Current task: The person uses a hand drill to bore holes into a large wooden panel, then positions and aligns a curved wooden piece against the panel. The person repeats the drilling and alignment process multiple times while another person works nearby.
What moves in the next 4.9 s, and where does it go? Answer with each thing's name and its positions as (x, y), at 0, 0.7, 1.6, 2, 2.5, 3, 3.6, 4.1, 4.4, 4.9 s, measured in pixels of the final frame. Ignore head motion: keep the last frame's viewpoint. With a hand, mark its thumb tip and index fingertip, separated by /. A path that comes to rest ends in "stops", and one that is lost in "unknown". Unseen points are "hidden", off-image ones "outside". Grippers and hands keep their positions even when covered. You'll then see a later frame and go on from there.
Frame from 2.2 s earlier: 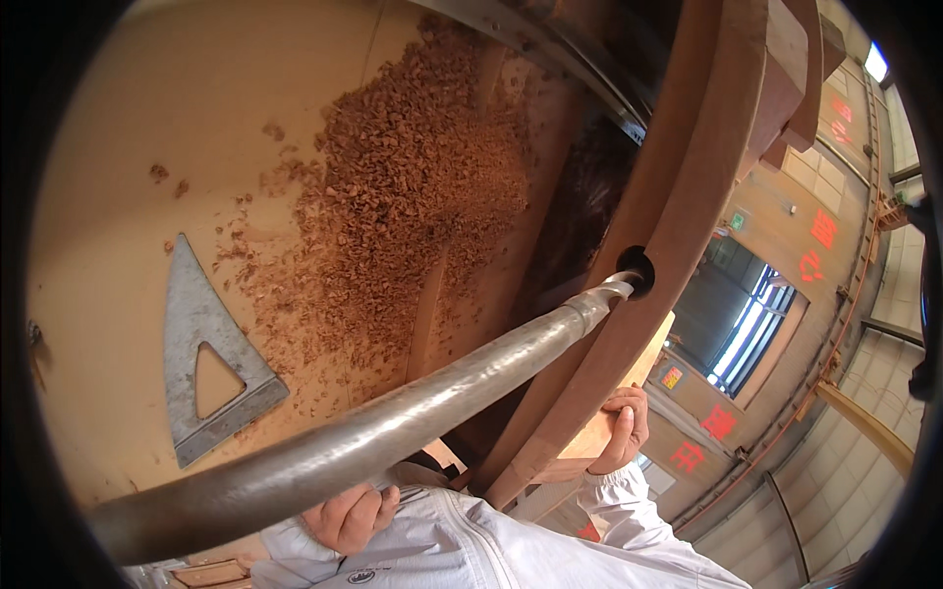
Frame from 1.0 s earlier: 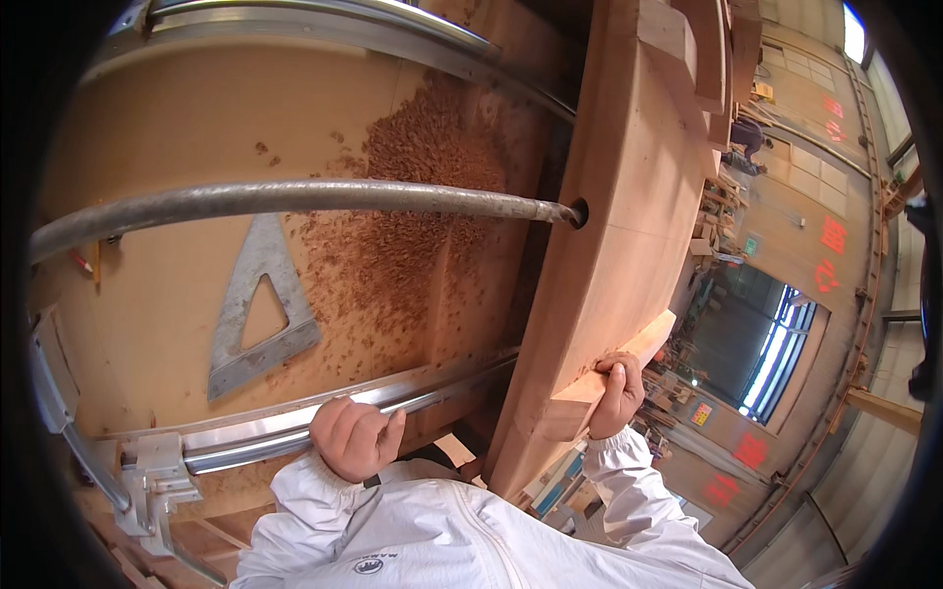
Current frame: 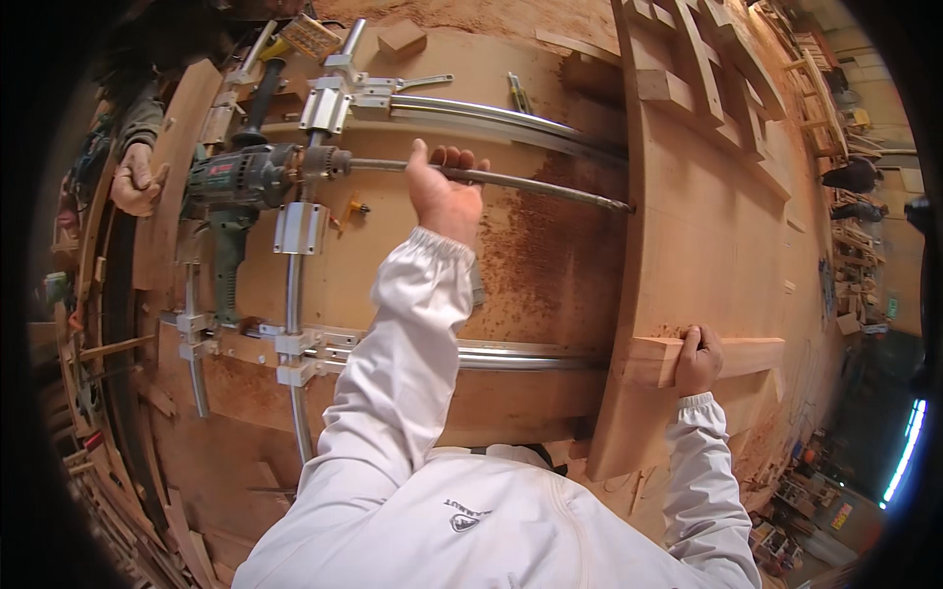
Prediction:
long steel drill bit: (479, 177) (480, 179) (487, 184) (486, 182) (487, 180) (490, 197) (508, 263) (508, 263) (513, 240) (502, 227)
left hand: (413, 142)/(436, 153) (416, 138)/(431, 173) (420, 148)/(441, 189) (417, 167)/(436, 193) (428, 141)/(440, 186) (480, 201)/(486, 191) (512, 260)/(507, 262) (495, 239)/(493, 243) (433, 207)/(431, 203) (423, 196)/(430, 193)
right hand: (695, 328)/(688, 338) (697, 332)/(689, 341) (701, 341)/(693, 352) (705, 344)/(694, 356) (705, 347)/(695, 357) stops

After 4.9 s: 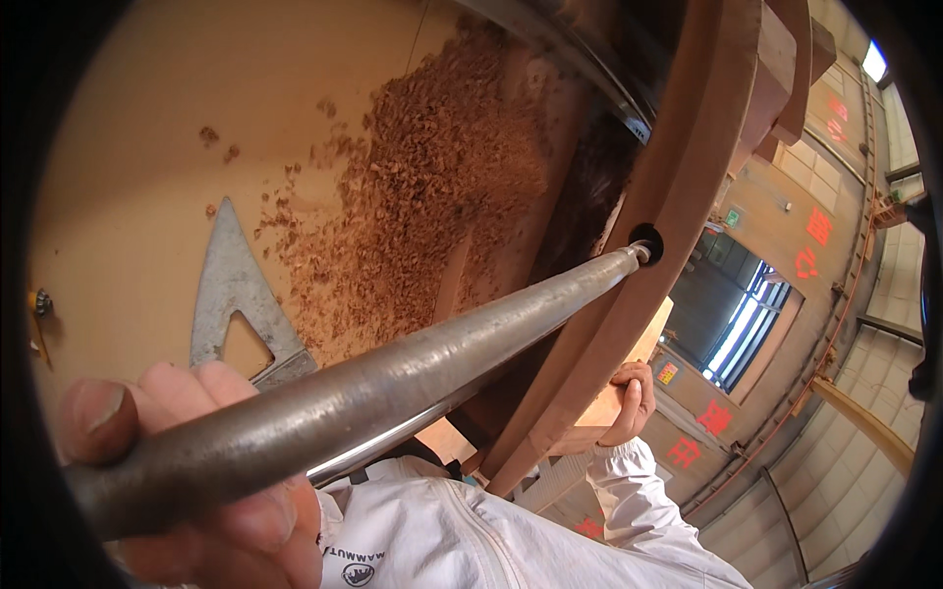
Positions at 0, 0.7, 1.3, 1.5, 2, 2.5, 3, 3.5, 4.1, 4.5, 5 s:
long steel drill bit: (376, 387) (304, 385) (319, 395) (317, 395) (335, 403) (351, 387) (348, 398) (365, 403) (373, 384) (406, 425) (525, 501)
right hand: (632, 382)/(615, 384) (631, 379)/(616, 381) (632, 380)/(617, 381) (632, 379)/(617, 380) (632, 381)/(617, 382) (631, 382)/(616, 382) (630, 382)/(616, 384) (633, 382)/(617, 383) (632, 381)/(616, 382) (630, 379)/(614, 381) (619, 360)/(608, 360)

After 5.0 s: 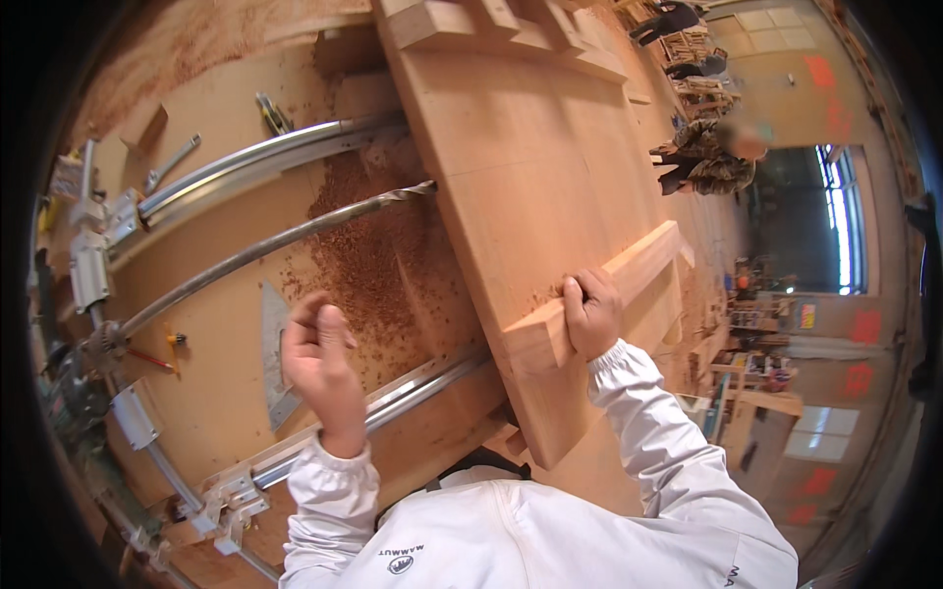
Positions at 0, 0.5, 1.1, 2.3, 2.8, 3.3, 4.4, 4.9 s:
curved wooden piece: hidden (678, 235) (678, 235) (615, 204) (633, 202) (704, 174) (576, 183) (590, 188)
left hand: (332, 305)/(330, 296) (579, 411)/(577, 408) (537, 393)/(535, 392) (522, 407)/(521, 416) (530, 401)/(529, 408) (548, 391)/(543, 396) (379, 256)/(352, 240) (377, 280)/(361, 270)
right hand: (572, 281)/(568, 288) (571, 269)/(562, 265) (624, 388)/(620, 384) (644, 228)/(634, 228) (663, 228)/(658, 222) (730, 255)/(725, 246) (635, 180)/(627, 192) (657, 182)/(648, 185)

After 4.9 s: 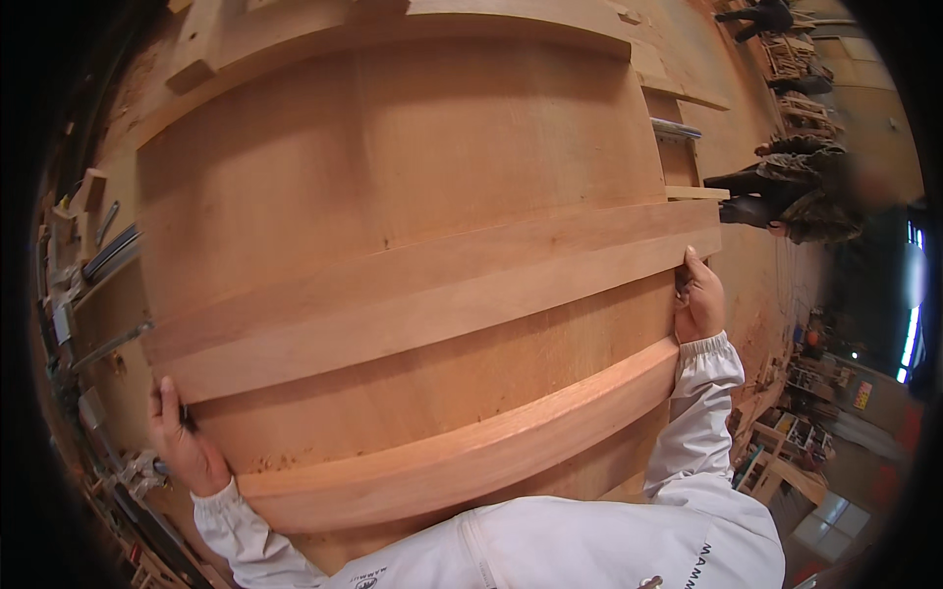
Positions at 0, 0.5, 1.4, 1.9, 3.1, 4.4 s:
curved wooden piece: (449, 292) (447, 263) (473, 346) (590, 401) (530, 368) (512, 362)
left hand: (164, 385)/(164, 368) (150, 404)/(156, 387) (163, 473)/(161, 432) (256, 500)/(247, 469) (217, 467)/(219, 444) (250, 485)/(226, 457)
right hand: (692, 249)/(676, 250) (698, 252)/(685, 252) (743, 291)/(731, 272) (751, 312)/(734, 294) (690, 304)/(694, 290) (697, 294)/(698, 280)

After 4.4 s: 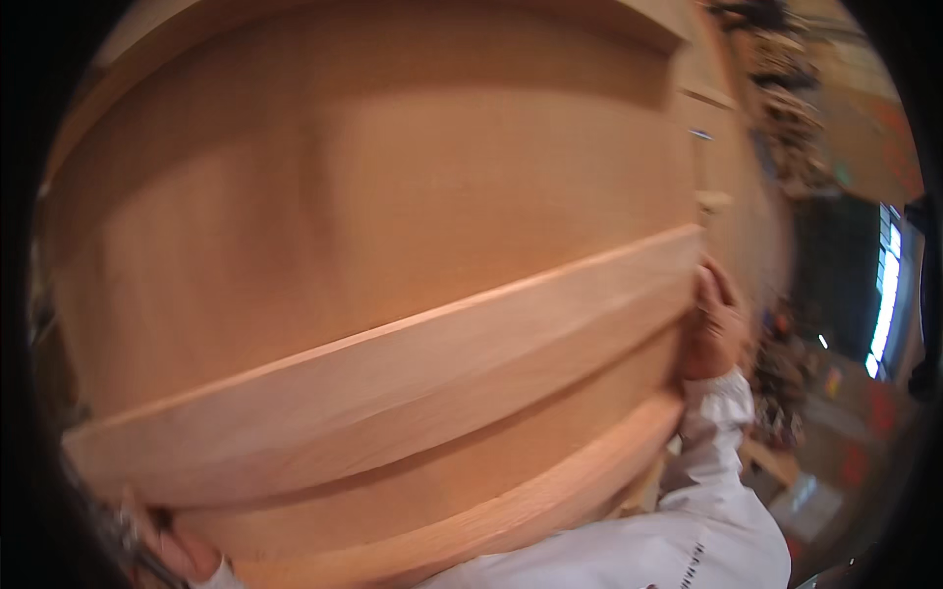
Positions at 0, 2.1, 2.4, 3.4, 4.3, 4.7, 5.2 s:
curved wooden piece: (413, 386) (170, 337) (111, 300) (106, 270) stops

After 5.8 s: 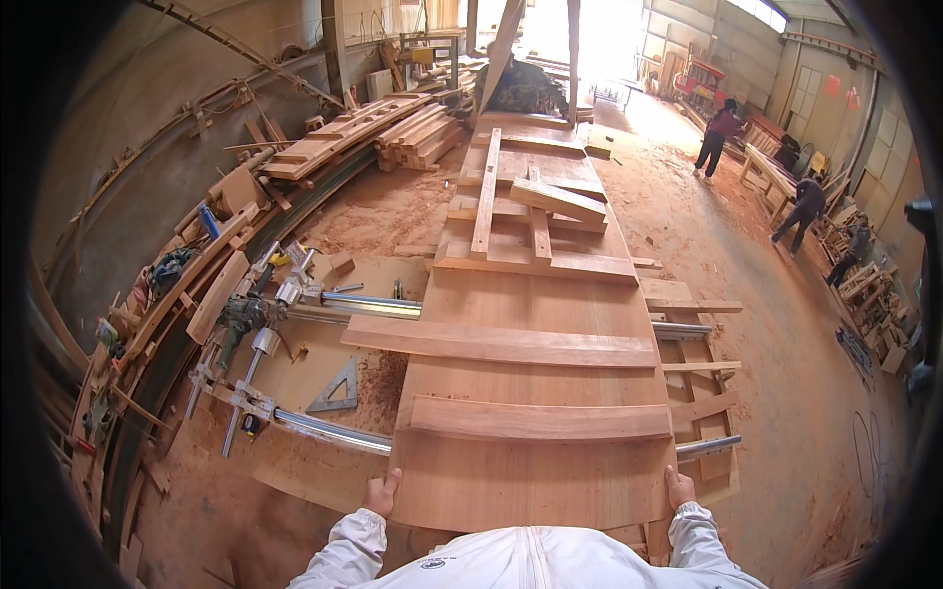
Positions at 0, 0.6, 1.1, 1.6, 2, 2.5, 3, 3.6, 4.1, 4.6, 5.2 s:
left hand: (396, 471)/(394, 490) (397, 470)/(396, 488) (398, 471)/(396, 490) (397, 472)/(399, 495) (396, 473)/(397, 490) (397, 474)/(397, 490) (397, 473)/(405, 488) (396, 472)/(407, 486) (383, 477)/(391, 489) (390, 473)/(396, 484) (397, 462)/(412, 465)
right hand: (668, 469)/(667, 481) (669, 468)/(667, 480) (669, 469)/(668, 480) (673, 469)/(671, 486) (670, 469)/(670, 484) (670, 471)/(669, 484) (670, 471)/(669, 484) (669, 470)/(665, 477) (665, 468)/(665, 470) (682, 475)/(685, 470) (663, 459)/(658, 464)

